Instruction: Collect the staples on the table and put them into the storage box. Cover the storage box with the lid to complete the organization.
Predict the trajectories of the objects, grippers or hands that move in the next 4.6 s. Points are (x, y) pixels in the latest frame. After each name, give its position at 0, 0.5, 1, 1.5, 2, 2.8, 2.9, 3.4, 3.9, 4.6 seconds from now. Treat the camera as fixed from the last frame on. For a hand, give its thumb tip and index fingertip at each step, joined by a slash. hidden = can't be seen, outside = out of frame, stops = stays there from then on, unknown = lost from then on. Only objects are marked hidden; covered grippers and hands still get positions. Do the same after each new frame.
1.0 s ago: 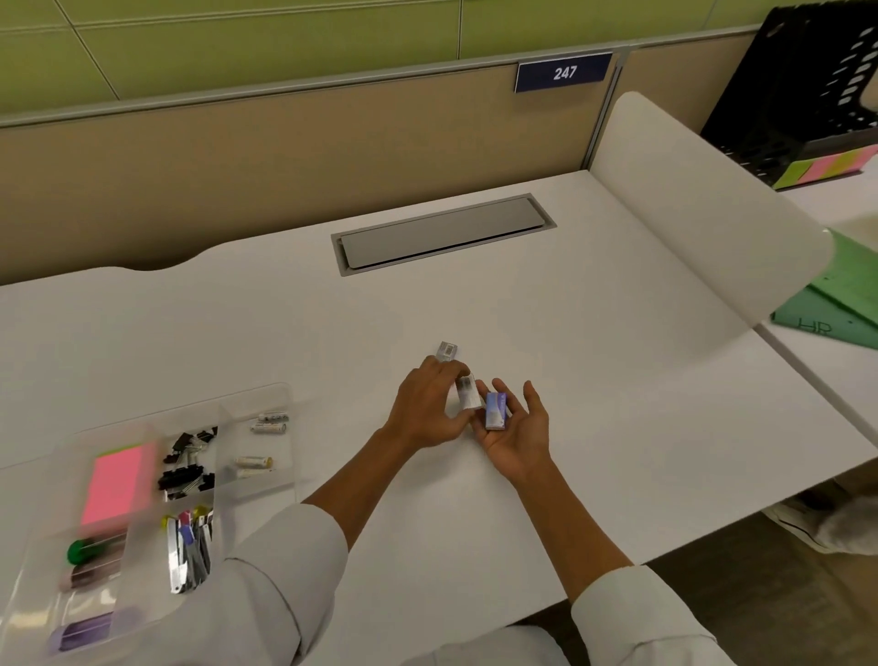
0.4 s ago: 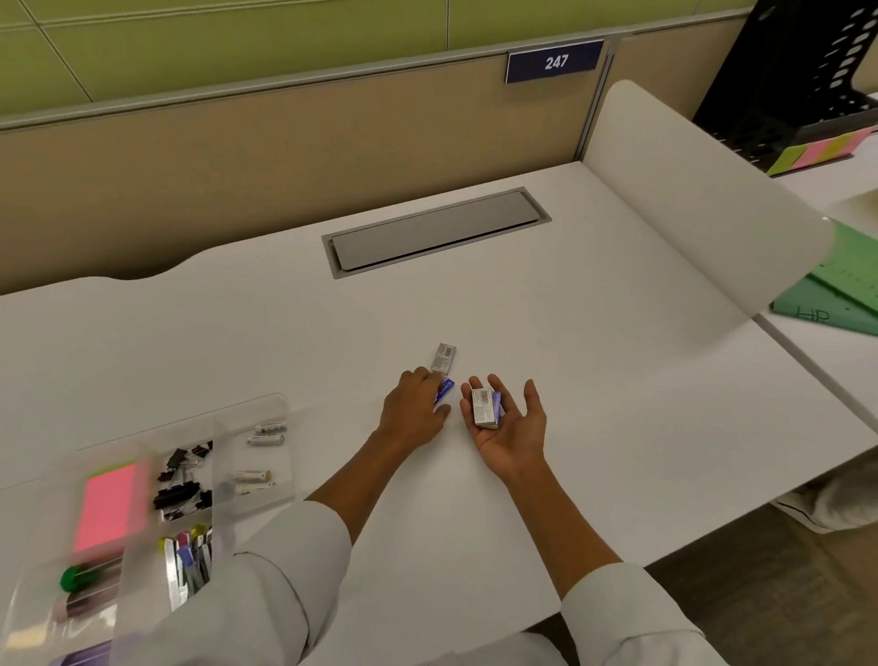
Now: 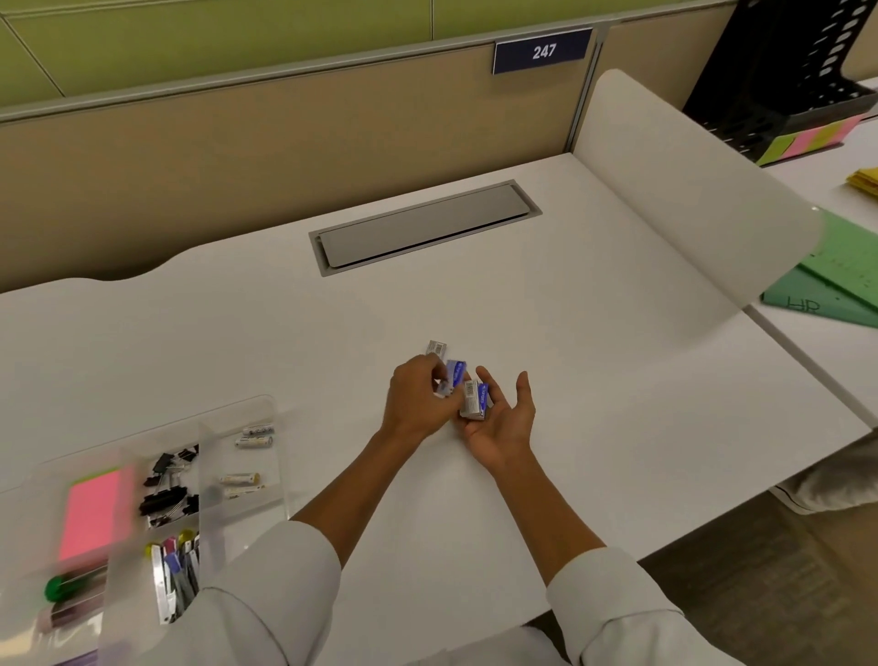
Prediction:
small blue and white staple box: (454, 375) (475, 383) (463, 386) hidden hidden hidden hidden hidden hidden hidden
small blue and white staple box: (436, 352) (436, 352) (454, 356) (428, 397) (296, 451) hidden hidden hidden hidden hidden
clear plastic lid: (14, 552) (14, 552) (14, 552) (14, 552) (14, 552) (14, 552) (14, 552) (14, 552) (14, 552) outside
left hand: (461, 388)/(444, 385) (420, 374)/(433, 324) (464, 374)/(452, 339) (440, 425)/(417, 378) (279, 501)/(242, 426) (200, 649)/(145, 523) (190, 648)/(132, 522) (24, 643)/outside outside outside
right hand: (510, 370)/(470, 372) (486, 369)/(467, 365) (491, 358)/(452, 362) (446, 374)/(415, 376) (272, 473)/(278, 441) (210, 534)/(225, 496) (219, 512)/(224, 493) (92, 567)/(89, 560) outside outside

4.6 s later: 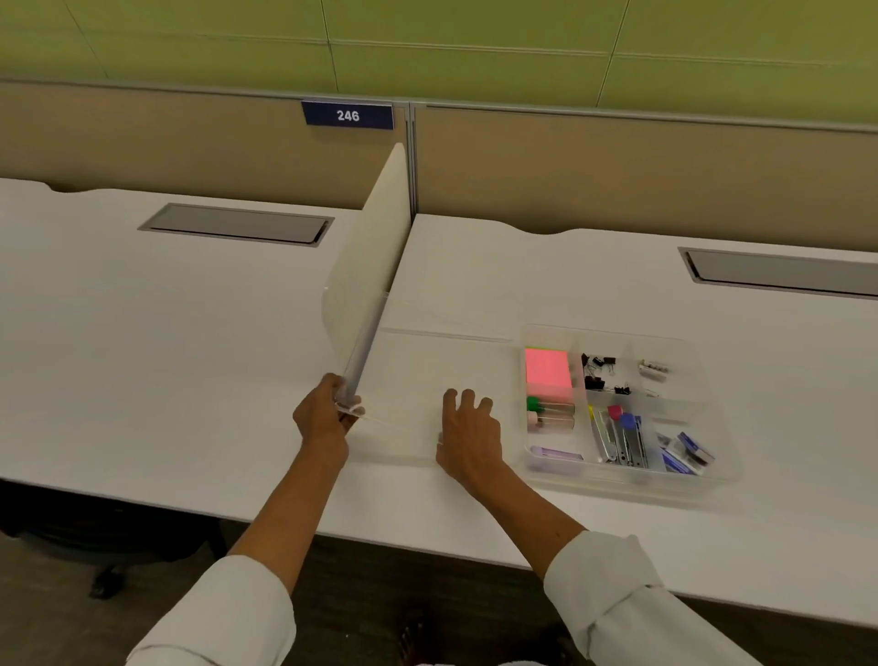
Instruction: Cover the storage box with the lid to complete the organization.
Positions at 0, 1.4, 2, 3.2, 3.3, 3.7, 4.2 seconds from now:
clear plastic lid: (434, 395) (609, 384) (599, 399) (593, 403) (592, 402) (601, 397) (602, 396)
left hand: (346, 382)/(348, 387) (549, 362)/(522, 348) (534, 379)/(515, 353) (588, 361)/(542, 328) (579, 362)/(543, 328) (589, 386)/(547, 346) (605, 414)/(542, 363)
right hand: (445, 441)/(458, 393) (721, 426)/(737, 413) (702, 430)/(722, 411) (649, 368)/(673, 340) (650, 369)/(674, 339) (679, 409)/(695, 374) (678, 434)/(696, 389)

